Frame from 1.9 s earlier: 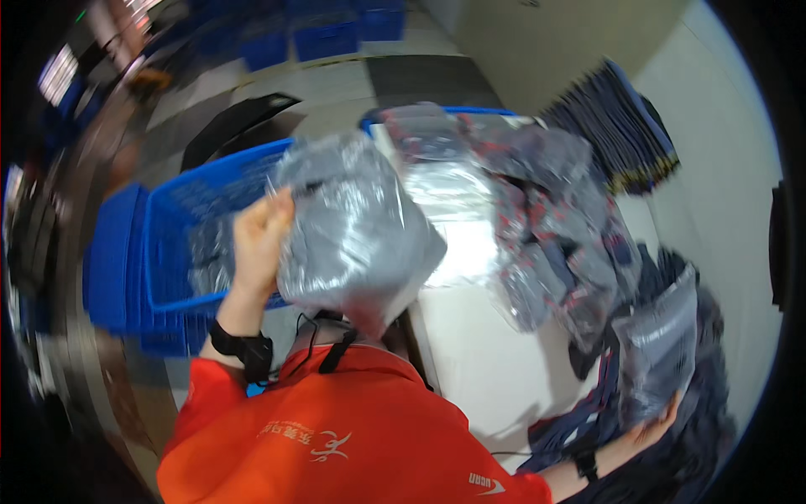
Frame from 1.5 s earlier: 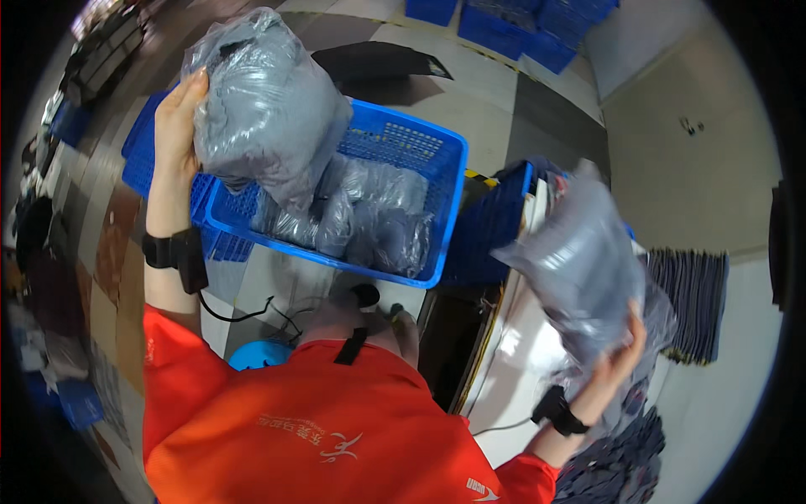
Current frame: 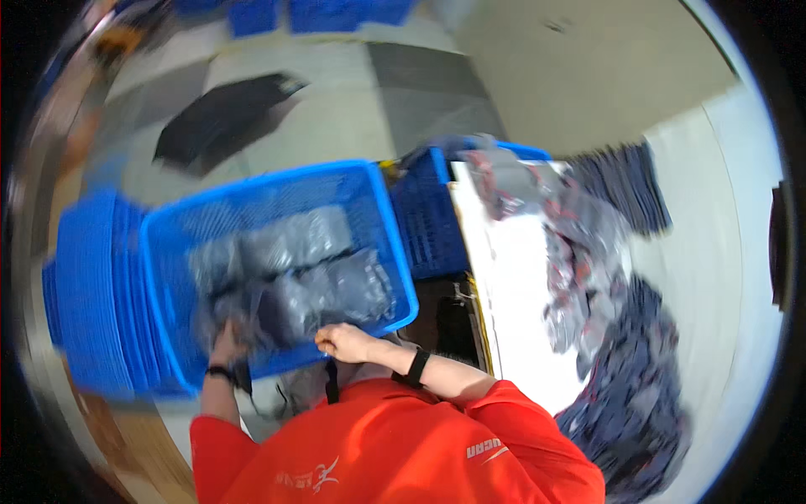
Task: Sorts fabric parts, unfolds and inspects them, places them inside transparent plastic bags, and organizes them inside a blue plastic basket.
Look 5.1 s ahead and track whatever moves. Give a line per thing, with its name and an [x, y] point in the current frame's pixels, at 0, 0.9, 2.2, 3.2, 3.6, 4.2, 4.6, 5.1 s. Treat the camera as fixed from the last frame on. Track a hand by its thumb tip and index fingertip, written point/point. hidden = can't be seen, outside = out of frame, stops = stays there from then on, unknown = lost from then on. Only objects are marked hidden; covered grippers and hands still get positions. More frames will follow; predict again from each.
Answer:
clear bag with red-trimmed fabric: [582, 217] [582, 217] [587, 216] [588, 281] [570, 255] [588, 267] [594, 272] [593, 326]
left hand: [246, 357]/[231, 331] [455, 297]/[455, 283] [587, 259]/[604, 237] [602, 244]/[600, 247] [593, 210]/[597, 209] [647, 229]/[639, 237] [652, 247]/[645, 253] [652, 278]/[654, 287]
right hand: [320, 349]/[318, 345] [577, 372]/[573, 370] [546, 381]/[543, 383] [551, 376]/[547, 377] [547, 377]/[544, 377] [548, 377]/[546, 377] [569, 373]/[568, 372] [631, 338]/[638, 314]

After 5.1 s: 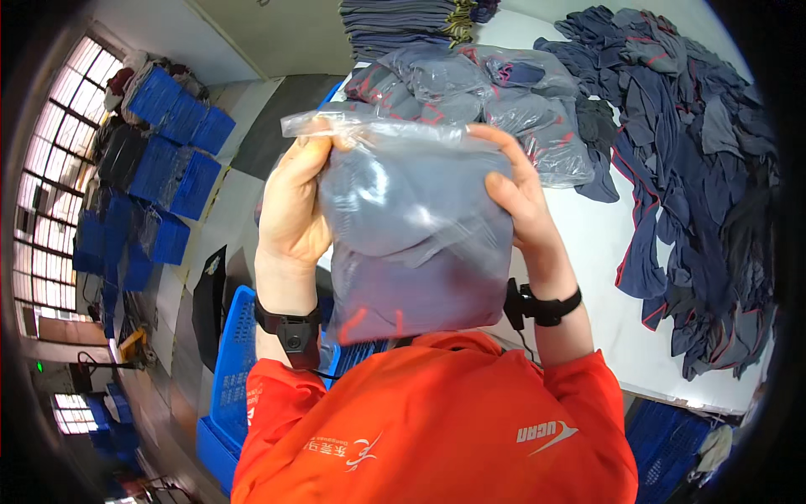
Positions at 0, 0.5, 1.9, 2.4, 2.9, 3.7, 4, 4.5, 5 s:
clear bag with red-trimmed fabric: [418, 233] [425, 254] [504, 296] [508, 273] [486, 346] [535, 296] [542, 304] [566, 208] [643, 199]
folded gray-blue fabric: hidden hidden hidden hidden [571, 276] [644, 280] [644, 289] [617, 333] [623, 346]
left hand: [309, 133]/[340, 123] [244, 275]/[293, 219] [496, 266]/[502, 259] [477, 222]/[497, 227] [428, 415]/[506, 330] [499, 320]/[526, 267] [521, 320]/[549, 300] [593, 230]/[584, 154] [653, 191]/[627, 152]
right hand: [480, 186]/[476, 123] [469, 183]/[425, 170] [561, 218]/[524, 224] [593, 236]/[563, 227] [586, 270]/[557, 258] [606, 271]/[599, 259] [624, 263]/[614, 247] [647, 335]/[646, 312] [634, 341]/[641, 330]

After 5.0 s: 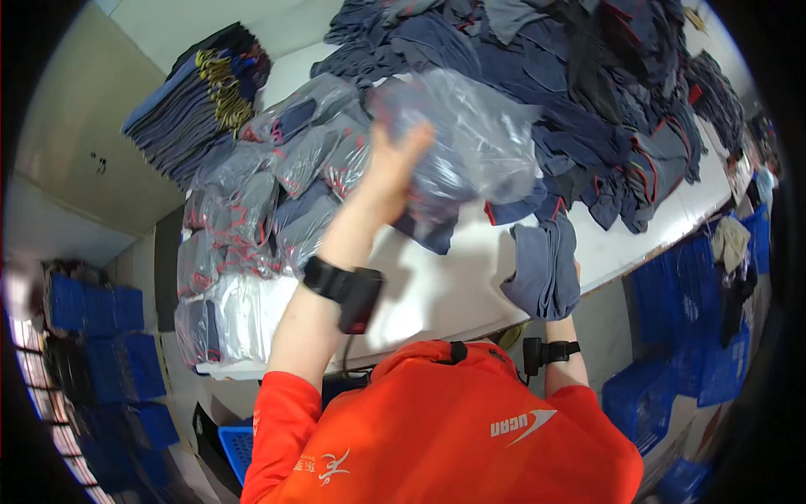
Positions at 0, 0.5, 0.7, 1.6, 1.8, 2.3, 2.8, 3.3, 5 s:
clear bag with red-trimmed fabric: [447, 141] [483, 202] stops
folded gray-blue fabric: [543, 267] [534, 262] [510, 286] [378, 307] [357, 327] [369, 299] [308, 293] [315, 304] [315, 304]
folded navy fabric: [429, 231] [429, 231] [429, 231] [429, 231] [429, 231] [429, 231] [429, 231] [429, 231] [410, 261]
transparent plastic bag: hidden hidden hidden [285, 324] [303, 328] [331, 294] [320, 311] [318, 324] [318, 324]
transparent plastic bag: hidden hidden hidden hidden hidden hidden hidden [348, 360] [321, 398]
left hand: [420, 139]/[391, 121] [312, 333]/[278, 319] [307, 333]/[289, 318] [310, 316]/[314, 324] [342, 324]/[344, 321] [328, 325]/[326, 323] [311, 309]/[317, 311] [364, 337]/[361, 326] [315, 367]/[306, 364]
right hand: [548, 255]/[549, 241] [530, 271]/[544, 237] [505, 301]/[516, 260] [379, 321]/[362, 301] [360, 341]/[344, 324] [360, 307]/[354, 293] [347, 305]/[339, 305] [384, 256]/[386, 237] [420, 260]/[406, 237]

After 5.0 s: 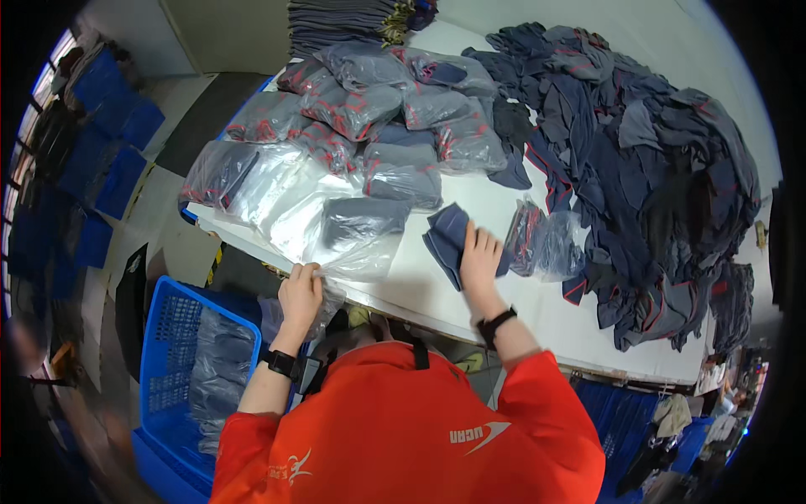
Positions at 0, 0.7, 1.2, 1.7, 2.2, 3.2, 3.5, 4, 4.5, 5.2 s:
clear bag with red-trimmed fabric: [540, 242] [540, 242] [540, 242] [540, 242] [540, 242] [540, 242] [549, 241] [488, 198] stops
folded navy fabric: [461, 244] [434, 292] [412, 277] [456, 253] [423, 245] [386, 181] [301, 165] stops
transparent plastic bag: [305, 306] [297, 286] [385, 200] [369, 235] [362, 234] [392, 192] [304, 173] stops
gray-blue fabric panel: [511, 170] [511, 170] [511, 170] [511, 170] [511, 170] [511, 170] [511, 170] [511, 170] [514, 173] [582, 290]
left hand: [321, 275]/[315, 266] [265, 264]/[265, 258] [372, 297]/[388, 282] [319, 218]/[325, 215] [349, 214]/[353, 218] [388, 250]/[400, 248] [302, 200]/[308, 203] [306, 221]/[304, 207] [299, 244]/[284, 213] [530, 285]/[568, 235]
right hand: [467, 249]/[472, 224] [437, 304]/[439, 271] [400, 316]/[398, 256] [450, 259]/[447, 240] [404, 273]/[412, 242] [395, 210]/[400, 200] [531, 261]/[553, 252] [494, 215]/[503, 202] [532, 193]/[536, 189] [618, 304]/[623, 286]

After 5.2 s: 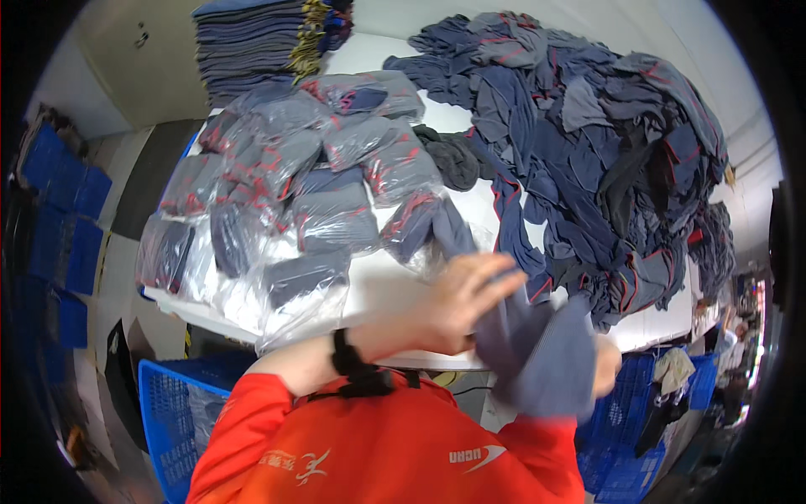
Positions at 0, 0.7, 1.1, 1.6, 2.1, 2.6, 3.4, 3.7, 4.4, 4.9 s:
folded gray-blue fabric: [307, 276] [307, 276] [307, 276] [307, 276] [307, 276] [307, 276] [303, 281] [280, 274] stops
transparent plastic bag: [305, 297] [305, 297] [305, 297] [305, 297] [305, 297] [309, 297] [322, 287] [304, 284] stops
gray-blue fabric panel: [529, 340] [442, 360] [459, 371] [445, 338] [408, 295] [403, 295] [342, 288] [310, 289] stops
charcoal fabric piece: [451, 156] [451, 156] [451, 156] [451, 156] [451, 156] [451, 156] [451, 156] [451, 156] [471, 155] [561, 152]
left hand: [479, 329]/[510, 276] [415, 329]/[430, 326] [330, 260]/[327, 254] [345, 361]/[328, 362] [425, 372]/[437, 362] [303, 341]/[283, 313] [354, 333]/[351, 333] [334, 325]/[330, 326] [320, 336]/[316, 334] [317, 337]/[315, 334]
right hand: [578, 328]/[583, 306] [504, 345]/[488, 335] [626, 334]/[620, 325] [520, 403]/[524, 389] [438, 336]/[454, 315] [376, 305]/[376, 281] [344, 326]/[343, 310] [461, 245]/[456, 237] [491, 182]/[494, 169] [590, 149]/[579, 135]

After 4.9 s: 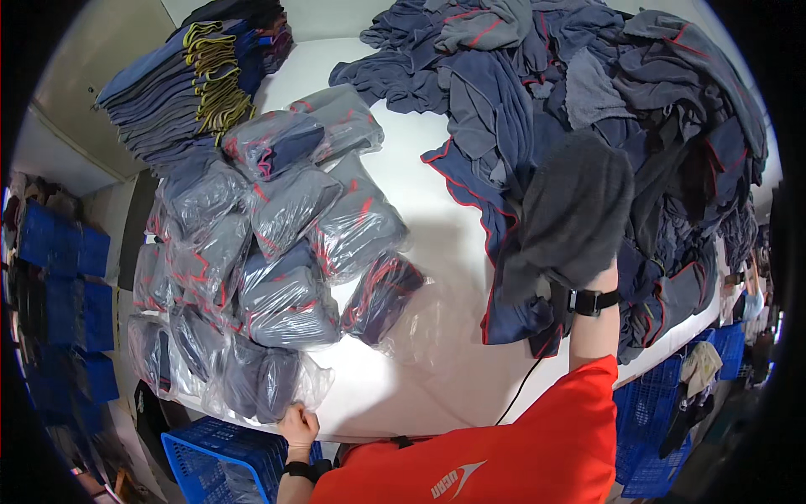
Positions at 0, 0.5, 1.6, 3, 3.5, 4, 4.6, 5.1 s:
charcoal fabric piece: [569, 214] [447, 206] [300, 61] stops
slate-blue fabric piece: [384, 79] [384, 79] [384, 79] [537, 136] [606, 440] [494, 401] [506, 456] [486, 468]
left hand: [306, 411]/[303, 409] [311, 413]/[308, 411] [325, 430]/[316, 425] [314, 401]/[311, 397] [335, 434]/[322, 404] [485, 450]/[474, 439] [482, 447]/[497, 433] [482, 468]/[475, 455]
right hand: [613, 173]/[596, 153] [503, 204]/[493, 192] [404, 126]/[408, 107] [599, 153]/[594, 132] [681, 420]/[709, 400] [546, 393]/[506, 363] [553, 396]/[520, 392] [519, 436]/[511, 406]

